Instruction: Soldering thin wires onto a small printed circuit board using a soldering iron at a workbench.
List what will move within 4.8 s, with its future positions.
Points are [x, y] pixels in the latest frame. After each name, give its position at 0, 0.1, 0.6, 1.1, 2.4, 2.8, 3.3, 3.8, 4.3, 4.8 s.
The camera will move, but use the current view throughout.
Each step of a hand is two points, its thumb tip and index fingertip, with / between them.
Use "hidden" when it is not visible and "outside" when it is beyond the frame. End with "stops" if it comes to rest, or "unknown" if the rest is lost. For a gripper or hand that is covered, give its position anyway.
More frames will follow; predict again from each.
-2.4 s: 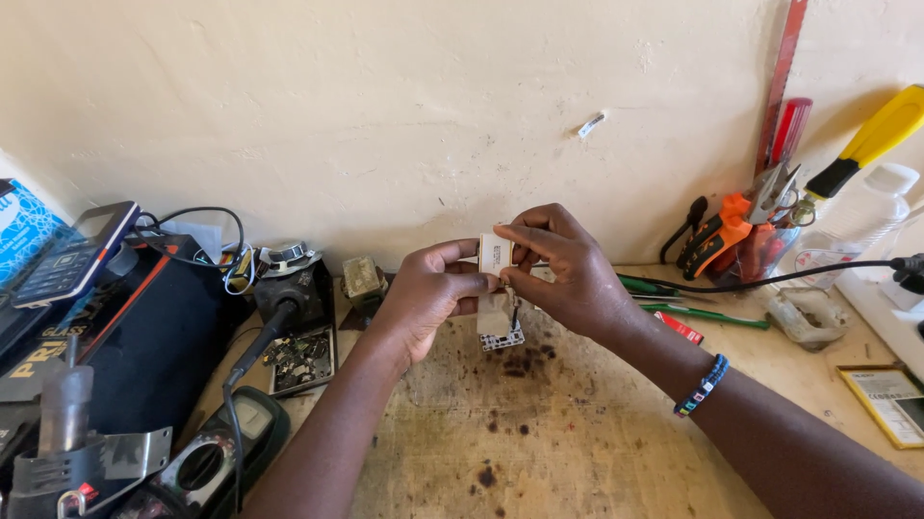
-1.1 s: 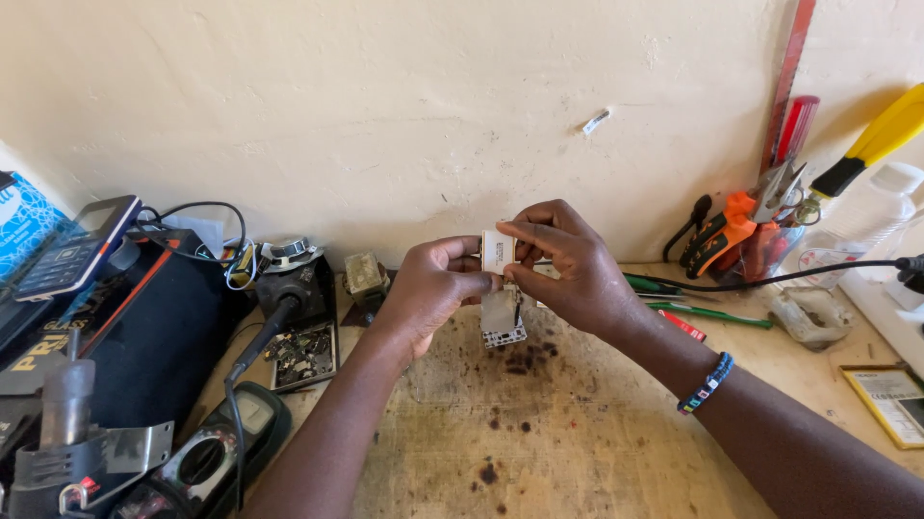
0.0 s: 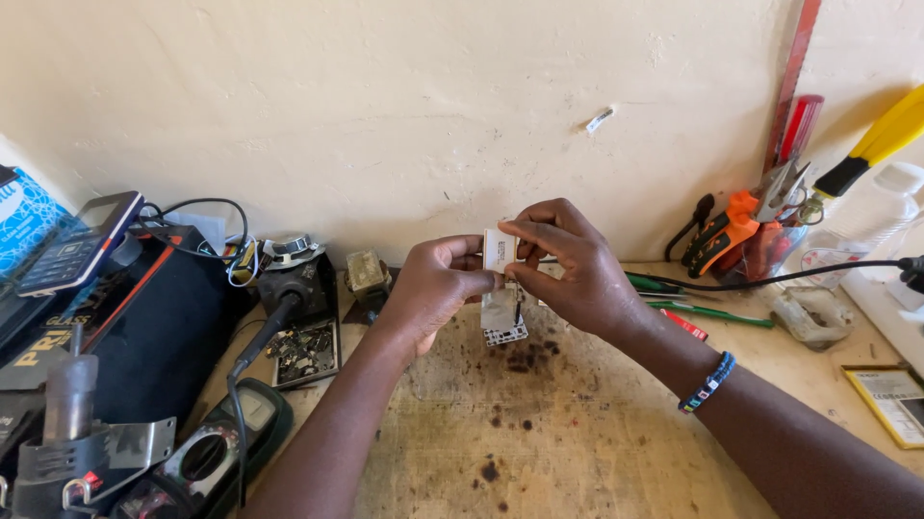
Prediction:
right hand: [508, 266]/[505, 222] [509, 266]/[504, 222] [508, 265]/[504, 223] [509, 265]/[505, 221] [506, 277]/[504, 227] [505, 276]/[502, 229] [507, 273]/[500, 229] [506, 272]/[500, 230] [507, 274]/[500, 229] [510, 233]/[506, 199]

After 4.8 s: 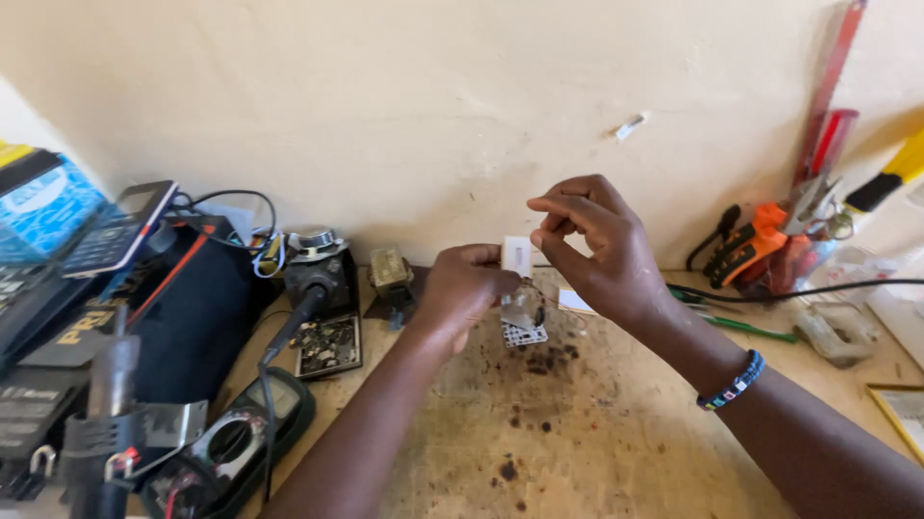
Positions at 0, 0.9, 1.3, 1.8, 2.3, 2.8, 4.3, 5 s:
small phone circuit board with white display and dangling keypad: [518, 285] [501, 270] [494, 270] stops
black corded soldering iron: [294, 321] [346, 291] [636, 223] [594, 269] [585, 284] stops
left hand: [528, 284]/[522, 262] [514, 273]/[505, 258] [494, 265]/[461, 238] [490, 261]/[481, 238] [488, 264]/[480, 242] [491, 264]/[480, 242] [492, 266]/[482, 240] [493, 264]/[487, 238]
right hand: [532, 233]/[530, 200] [361, 291]/[326, 257] [667, 195]/[639, 211] [564, 267]/[608, 252] [557, 279]/[587, 270] stops

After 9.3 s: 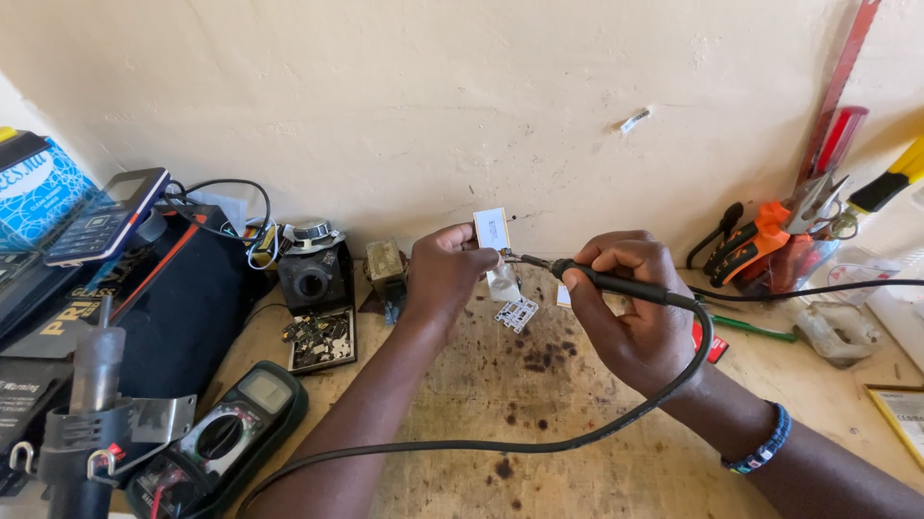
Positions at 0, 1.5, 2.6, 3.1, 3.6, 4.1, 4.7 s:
small phone circuit board with white display and dangling keypad: [498, 262] [502, 262] [540, 267] [539, 269] [537, 271] stops
black corded soldering iron: [601, 280] [605, 278] [575, 224] [571, 230] stops
left hand: [493, 261]/[491, 231] [487, 272]/[488, 231] [523, 272]/[527, 211] [538, 270]/[529, 211] [534, 273]/[526, 212] [537, 274]/[530, 219] [541, 277]/[529, 221]
right hand: [575, 271]/[602, 266] [579, 267]/[610, 264] [566, 263]/[548, 235] [562, 266]/[545, 240] [563, 263]/[545, 236] [557, 269]/[542, 244] [558, 269]/[542, 243]

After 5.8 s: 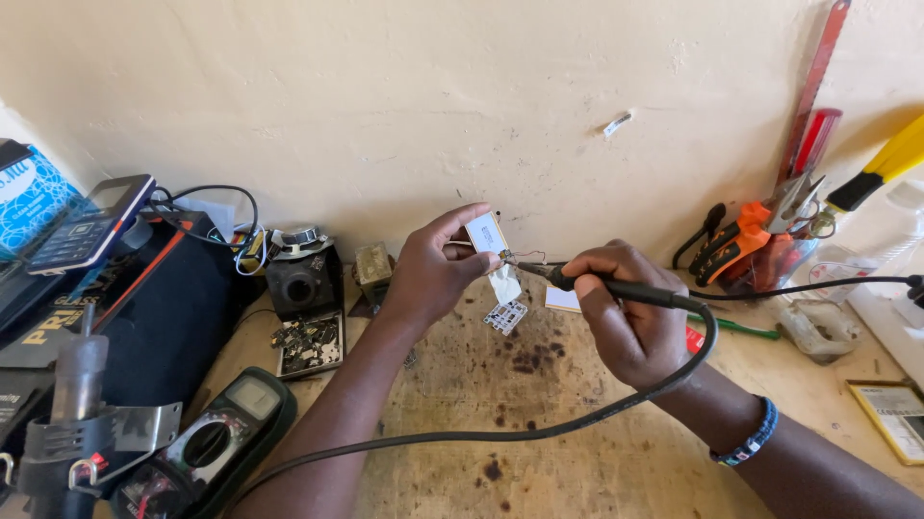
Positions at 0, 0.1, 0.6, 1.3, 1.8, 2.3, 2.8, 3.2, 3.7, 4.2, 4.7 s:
right hand: [585, 272]/[570, 271] [583, 273]/[569, 272] [577, 280]/[563, 275] [575, 280]/[564, 276] [578, 279]/[565, 275] [579, 278]/[565, 274] [577, 279]/[564, 275] [577, 279]/[563, 275] [579, 278]/[565, 273] [572, 278]/[561, 274] [566, 281]/[555, 276]

